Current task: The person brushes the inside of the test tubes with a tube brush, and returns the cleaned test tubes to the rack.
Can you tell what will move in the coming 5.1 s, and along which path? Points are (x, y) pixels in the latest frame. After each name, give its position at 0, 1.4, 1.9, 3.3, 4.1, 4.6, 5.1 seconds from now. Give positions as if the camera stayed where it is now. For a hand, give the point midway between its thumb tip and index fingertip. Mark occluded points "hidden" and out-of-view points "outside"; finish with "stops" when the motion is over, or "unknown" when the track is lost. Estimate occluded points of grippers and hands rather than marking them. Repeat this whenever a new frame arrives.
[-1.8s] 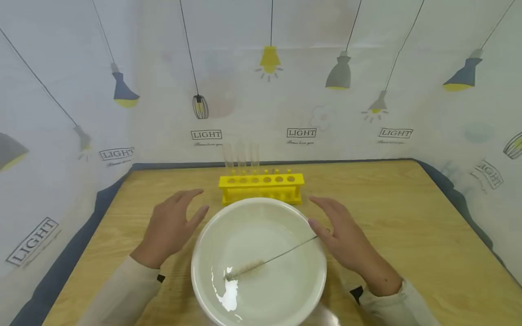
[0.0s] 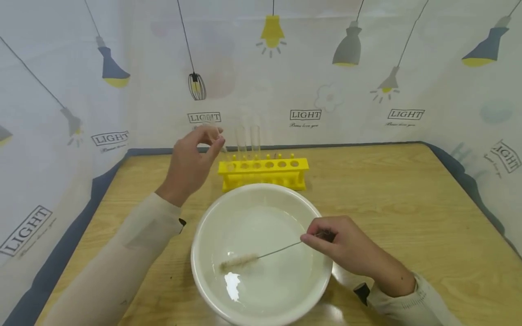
wire tube brush: (284, 248) (310, 201) (312, 197) (300, 207) (289, 214) (285, 217) (279, 220)
clear glass test tube: (223, 148) (189, 215) (196, 218) (200, 225) (204, 228) stops
left hand: (224, 145) (224, 207) (227, 212) (235, 218) (237, 222) stops
right hand: (304, 239) (356, 188) (361, 187) (344, 194) (336, 199) (331, 202) (327, 205)

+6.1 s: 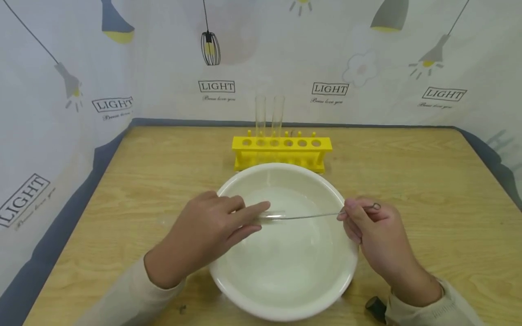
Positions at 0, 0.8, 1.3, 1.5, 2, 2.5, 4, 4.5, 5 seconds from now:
wire tube brush: (290, 217) (277, 230) (271, 237) (269, 238) (270, 239) (274, 237) (294, 225) (302, 221) (308, 218)
clear glass test tube: (223, 219) (232, 226) (236, 233) (239, 235) (240, 235) (243, 233) (231, 223) (229, 222) (227, 221)
left hand: (265, 216) (272, 224) (276, 230) (278, 232) (278, 232) (279, 232) (269, 222) (266, 221) (264, 219)
right hand: (341, 208) (321, 225) (314, 234) (313, 236) (317, 242) (330, 245) (357, 228) (362, 224) (372, 219)

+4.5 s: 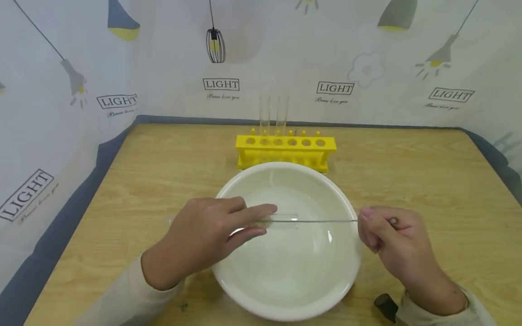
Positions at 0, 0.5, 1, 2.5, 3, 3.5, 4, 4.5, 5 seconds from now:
wire tube brush: (305, 221) (311, 218) (319, 215) (324, 206) (330, 204) (337, 200) (344, 197) (341, 192) (324, 204)
clear glass test tube: (232, 221) (230, 220) (230, 219) (226, 215) (228, 215) (226, 214) (225, 213) (219, 210) (223, 214)
left hand: (269, 220) (268, 219) (266, 217) (261, 212) (263, 211) (262, 211) (260, 208) (256, 202) (262, 211)
right hand: (366, 226) (376, 221) (384, 216) (392, 202) (400, 197) (404, 194) (408, 190) (404, 188) (387, 199)

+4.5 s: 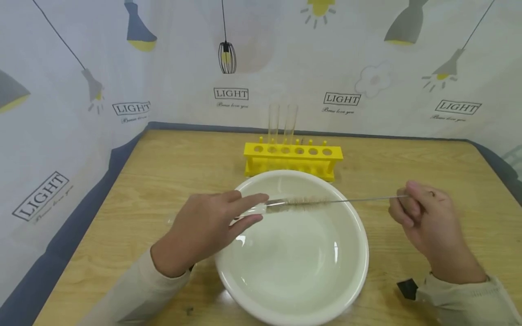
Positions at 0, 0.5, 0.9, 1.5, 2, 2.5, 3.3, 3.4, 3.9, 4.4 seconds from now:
wire tube brush: (348, 200) (331, 211) (312, 219) (288, 235) (276, 246) (277, 246) (299, 234) (303, 233) (320, 223) (328, 217)
clear glass test tube: (228, 214) (232, 219) (235, 221) (245, 231) (251, 241) (252, 242) (245, 233) (243, 232) (239, 227) (235, 223)
left hand: (265, 208) (270, 216) (274, 220) (283, 232) (289, 243) (290, 243) (281, 231) (280, 231) (276, 225) (271, 220)
right hand: (411, 197) (394, 207) (372, 216) (340, 242) (329, 257) (338, 256) (363, 238) (367, 237) (391, 224) (406, 215)

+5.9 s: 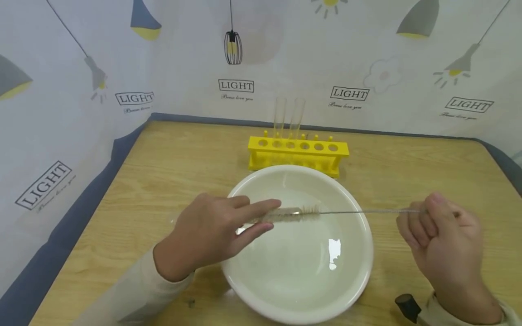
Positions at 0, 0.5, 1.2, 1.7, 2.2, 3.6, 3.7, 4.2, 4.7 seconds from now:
wire tube brush: (343, 212) (337, 215) (291, 238) (280, 242) hidden (315, 219) (317, 221) (336, 218) (354, 214)
clear glass test tube: (236, 217) (237, 219) (249, 236) (251, 237) (252, 234) (239, 216) stops
left hand: (275, 216) (277, 219) (288, 238) (292, 242) (289, 239) (277, 216) (278, 218) (277, 216) (275, 214)
right hand: (429, 215) (417, 214) (357, 245) (339, 262) unknown

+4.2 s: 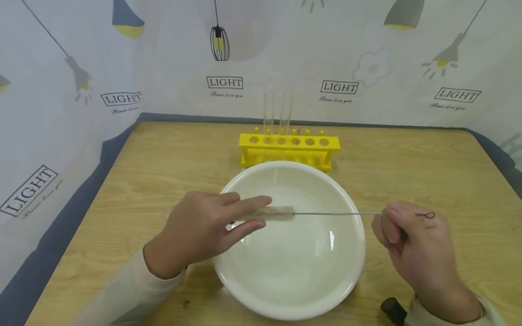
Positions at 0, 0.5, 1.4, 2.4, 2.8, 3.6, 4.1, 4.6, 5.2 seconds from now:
wire tube brush: (326, 214) (344, 208) (362, 197) (359, 207) (359, 210) (351, 214) (350, 212) (347, 213) (346, 214)
clear glass test tube: (230, 215) (228, 212) (221, 211) (211, 173) (236, 118) (246, 107) (255, 127) stops
clear glass test tube: (268, 127) (268, 127) (268, 127) (268, 127) (268, 127) (268, 127) (268, 127) (270, 127) (267, 105)
left hand: (267, 213) (265, 212) (259, 207) (245, 167) (250, 117) (258, 98) (264, 119) (271, 125) (270, 103)
right hand: (391, 219) (412, 210) (428, 193) (414, 191) (408, 191) (393, 193) (391, 192) (387, 194) (386, 196)

